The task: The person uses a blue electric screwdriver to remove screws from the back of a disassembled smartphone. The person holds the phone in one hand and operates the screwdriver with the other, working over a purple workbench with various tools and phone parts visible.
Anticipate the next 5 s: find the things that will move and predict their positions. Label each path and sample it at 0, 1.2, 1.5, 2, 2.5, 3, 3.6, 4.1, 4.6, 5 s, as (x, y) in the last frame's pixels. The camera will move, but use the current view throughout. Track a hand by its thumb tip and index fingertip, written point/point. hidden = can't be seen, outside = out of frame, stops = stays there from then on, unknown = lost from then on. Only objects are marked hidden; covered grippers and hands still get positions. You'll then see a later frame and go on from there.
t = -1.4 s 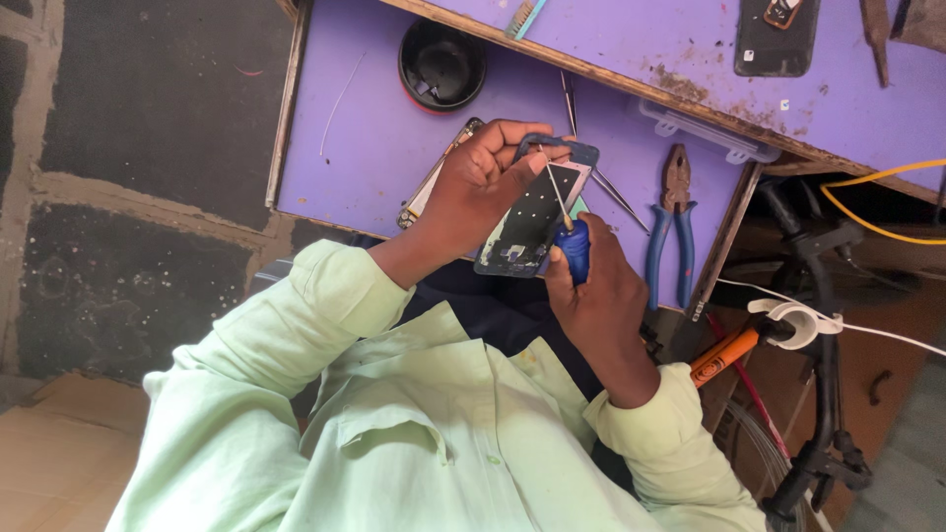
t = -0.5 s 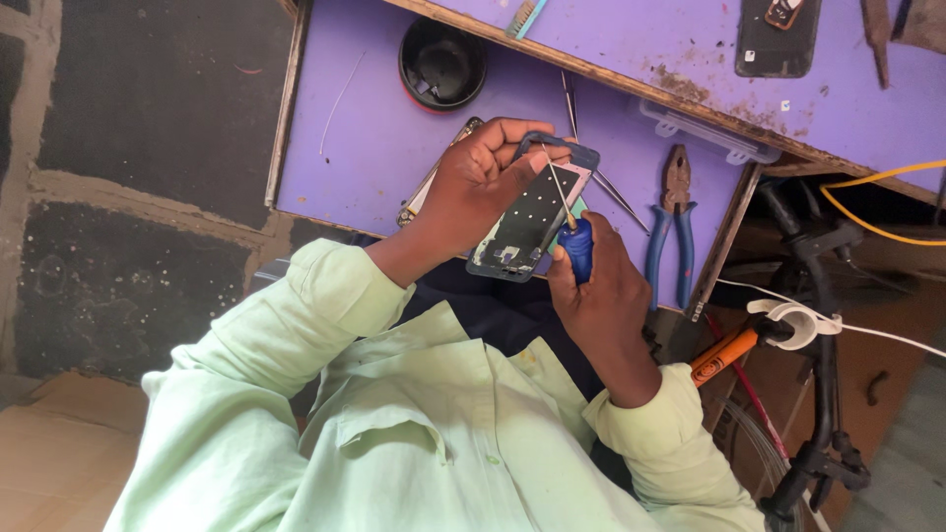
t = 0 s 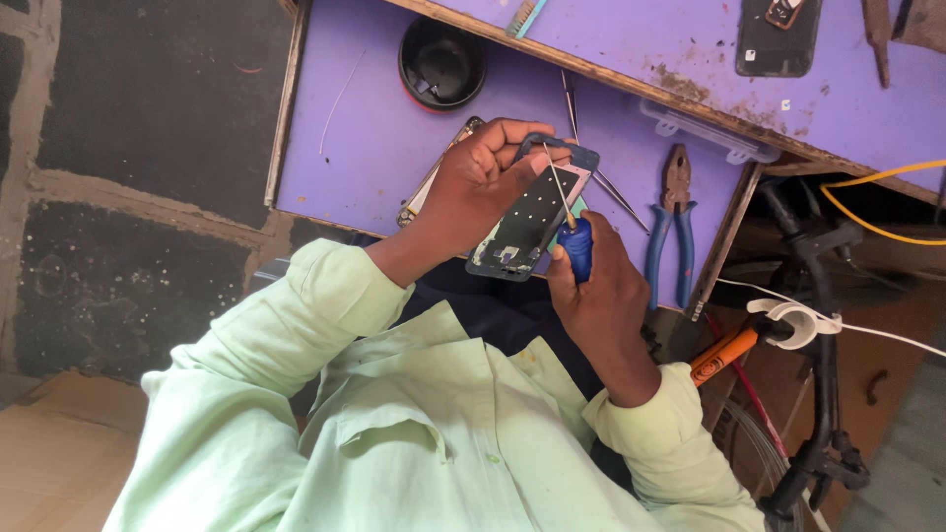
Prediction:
dark blue smartphone frame: (532, 208) (528, 208) (526, 204) (529, 207) (527, 206) (527, 206) (529, 210) (517, 197) stops

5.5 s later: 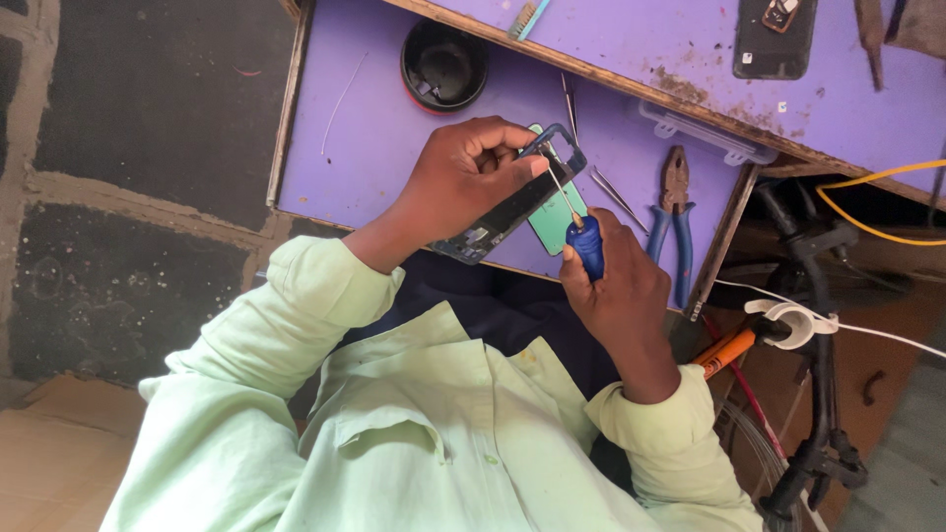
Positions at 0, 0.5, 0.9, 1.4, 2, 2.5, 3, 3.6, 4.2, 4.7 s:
blue electric screwdriver: (585, 241) (585, 241) (585, 240) (598, 236) (593, 240) (590, 240) (604, 233) (582, 251) stops
dark blue smartphone frame: (510, 199) (509, 201) (509, 201) (512, 199) (509, 199) (509, 198) (518, 210) (574, 198) (584, 159) (590, 169)
left hand: (540, 167)/(537, 158) (540, 164)/(537, 162) (539, 166)/(537, 161) (541, 165)/(540, 160) (540, 166)/(543, 133) (540, 166)/(547, 136) (549, 178)/(557, 159) (549, 177)/(564, 164) (538, 171)/(549, 162) (543, 184)/(553, 163)

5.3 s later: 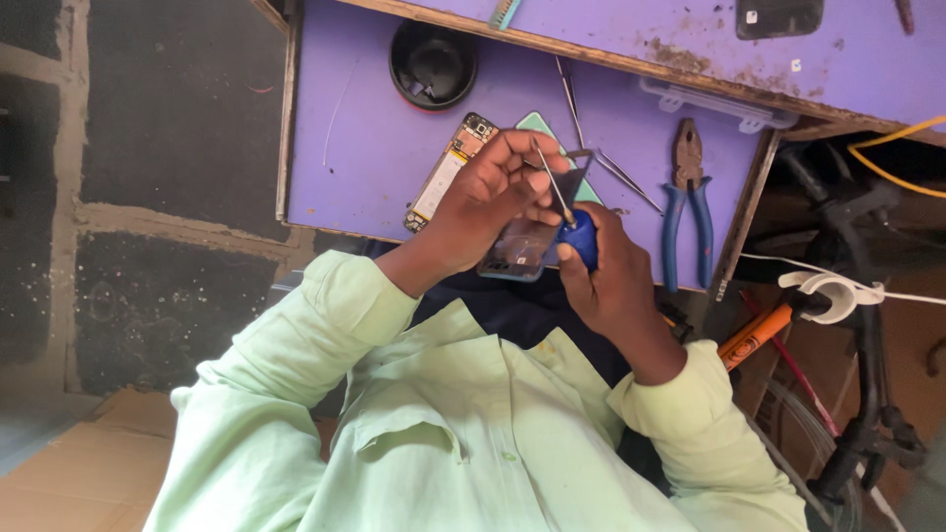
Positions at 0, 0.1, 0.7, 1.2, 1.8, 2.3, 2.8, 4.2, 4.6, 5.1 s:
blue electric screwdriver: (576, 236) (573, 228) (597, 225) (657, 197) (643, 203) (669, 210) (629, 234) (643, 267) (618, 255) (598, 249)
dark blue smartphone frame: (535, 219) (534, 226) (555, 186) (563, 217) (557, 215) (588, 184) (537, 167) (599, 127) (562, 161) (552, 177)
left hand: (536, 181)/(547, 154) (538, 190)/(549, 141) (548, 215)/(561, 130) (566, 230)/(591, 186) (579, 224)/(560, 217) (529, 173)/(573, 111) (563, 194)/(586, 173) (647, 138)/(681, 74) (572, 157)/(592, 112) (574, 181)/(599, 126)
right hand: (559, 243)/(575, 203) (560, 241)/(572, 201) (574, 235)/(599, 193) (615, 191)/(650, 165) (606, 197)/(633, 172) (672, 171)/(665, 168) (624, 206)/(618, 194) (631, 280)/(640, 221) (608, 272)/(613, 230) (584, 264)/(593, 227)

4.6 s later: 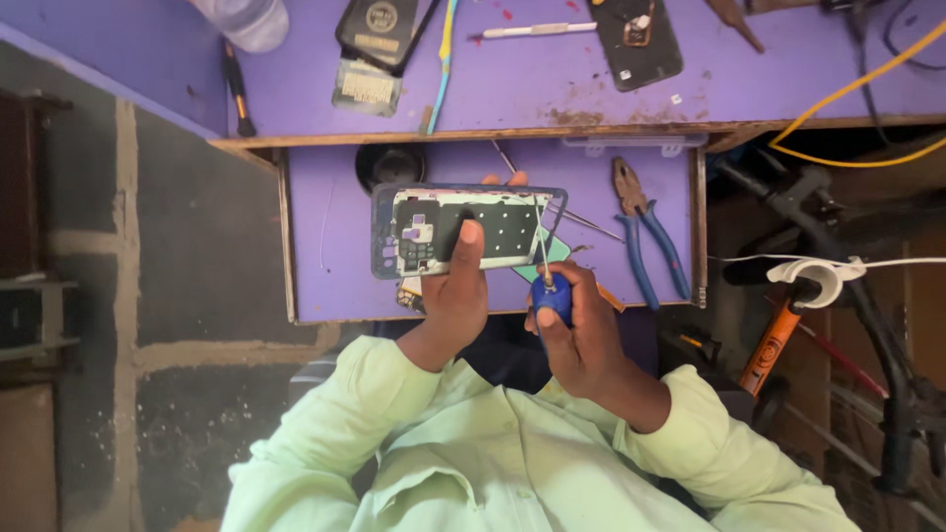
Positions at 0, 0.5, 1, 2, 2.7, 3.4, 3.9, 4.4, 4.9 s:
blue electric screwdriver: (551, 294) (539, 293) (539, 287) (527, 292) (530, 286) (535, 280) (528, 284) stops
left hand: (471, 226)/(483, 187) (480, 244)/(496, 195) (479, 244)/(489, 195) (479, 241)/(497, 202) (478, 242)/(494, 205) (468, 241)/(479, 197) (476, 244)/(485, 197) (487, 243)/(506, 202) (490, 250)/(501, 204)
right hand: (542, 312)/(546, 273) (527, 309)/(533, 274) (527, 301)/(538, 268) (516, 306)/(528, 269) (519, 298)/(531, 265) (522, 292)/(535, 258) (516, 298)/(527, 264) stops

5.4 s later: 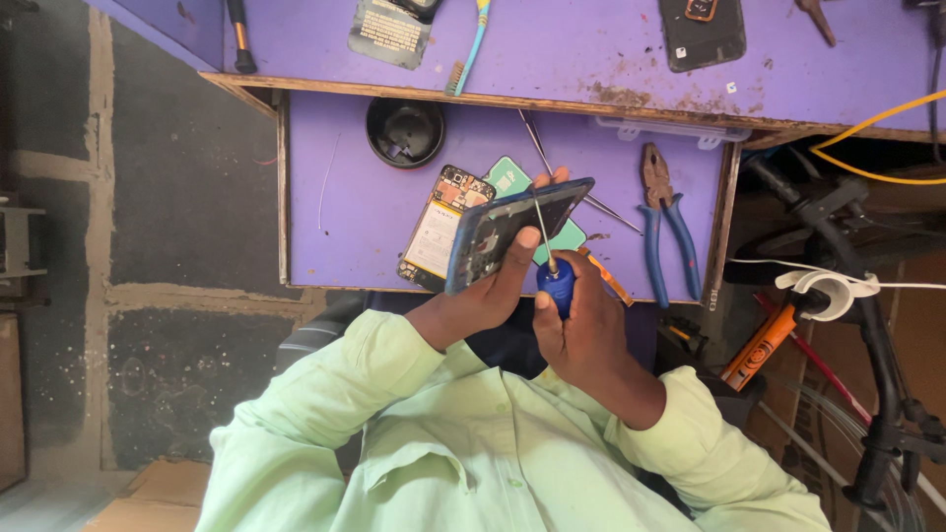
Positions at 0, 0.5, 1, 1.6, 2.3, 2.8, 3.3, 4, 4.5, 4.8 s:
blue electric screwdriver: (554, 281) (551, 283) (550, 283) (551, 282) (553, 279) (555, 278) (559, 274) (563, 271) (567, 264) (562, 272)
dark blue smartphone frame: (513, 231) (511, 228) (503, 225) (503, 225) (497, 224) (498, 224) (497, 226) (496, 223) (478, 218) (480, 216)
left hand: (534, 236)/(551, 181) (530, 230)/(552, 179) (525, 224)/(543, 177) (522, 226)/(535, 176) (521, 223)/(533, 170) (522, 226)/(531, 173) (517, 226)/(527, 171) (517, 223)/(529, 174) (494, 217)/(507, 165) (495, 216)/(507, 163)
right hand: (540, 296)/(556, 255) (536, 298)/(552, 257) (536, 298)/(552, 259) (537, 298)/(554, 259) (540, 295)/(555, 258) (541, 291)/(557, 255) (544, 287)/(560, 252) (548, 284)/(564, 249) (553, 276)/(568, 245) (547, 285)/(564, 251)

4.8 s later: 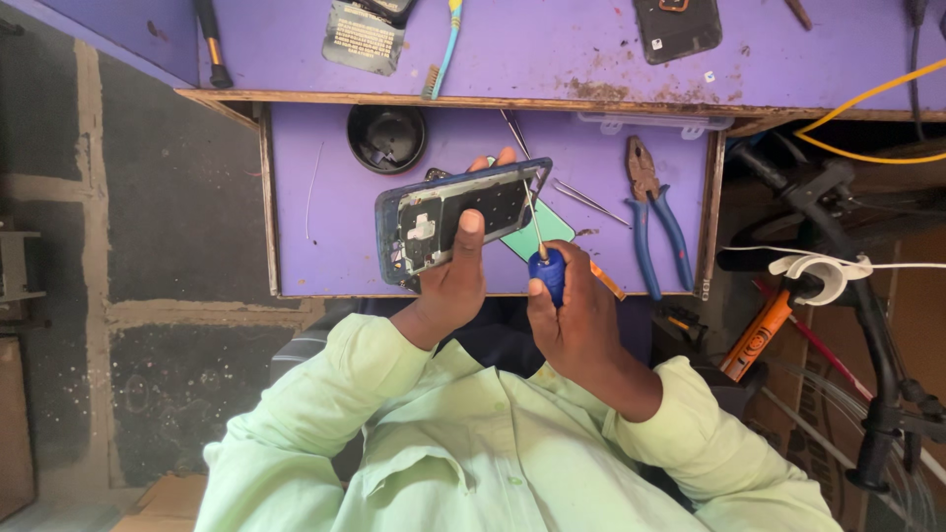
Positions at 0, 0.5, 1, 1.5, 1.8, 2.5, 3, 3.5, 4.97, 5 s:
blue electric screwdriver: (547, 269) (544, 271) (550, 263) (545, 268) (555, 257) (547, 262) (551, 264) (564, 249) (567, 259) (567, 259)
dark blue smartphone frame: (460, 217) (454, 213) (447, 210) (454, 215) (451, 209) (449, 217) (454, 223) (457, 224) (524, 211) (524, 211)
left hand: (475, 217)/(485, 163) (461, 212)/(474, 155) (458, 211)/(459, 156) (463, 214)/(473, 159) (466, 208)/(477, 162) (461, 215)/(478, 165) (468, 220)/(483, 169) (474, 220)/(489, 170) (500, 193)/(495, 173) (490, 184)/(488, 171)
right hand: (532, 283)/(548, 248) (532, 282)/(546, 248) (536, 275)/(551, 245) (530, 281)/(545, 246) (543, 265)/(556, 234) (535, 273)/(545, 243) (536, 275)/(548, 244) (552, 257)/(556, 232) stops

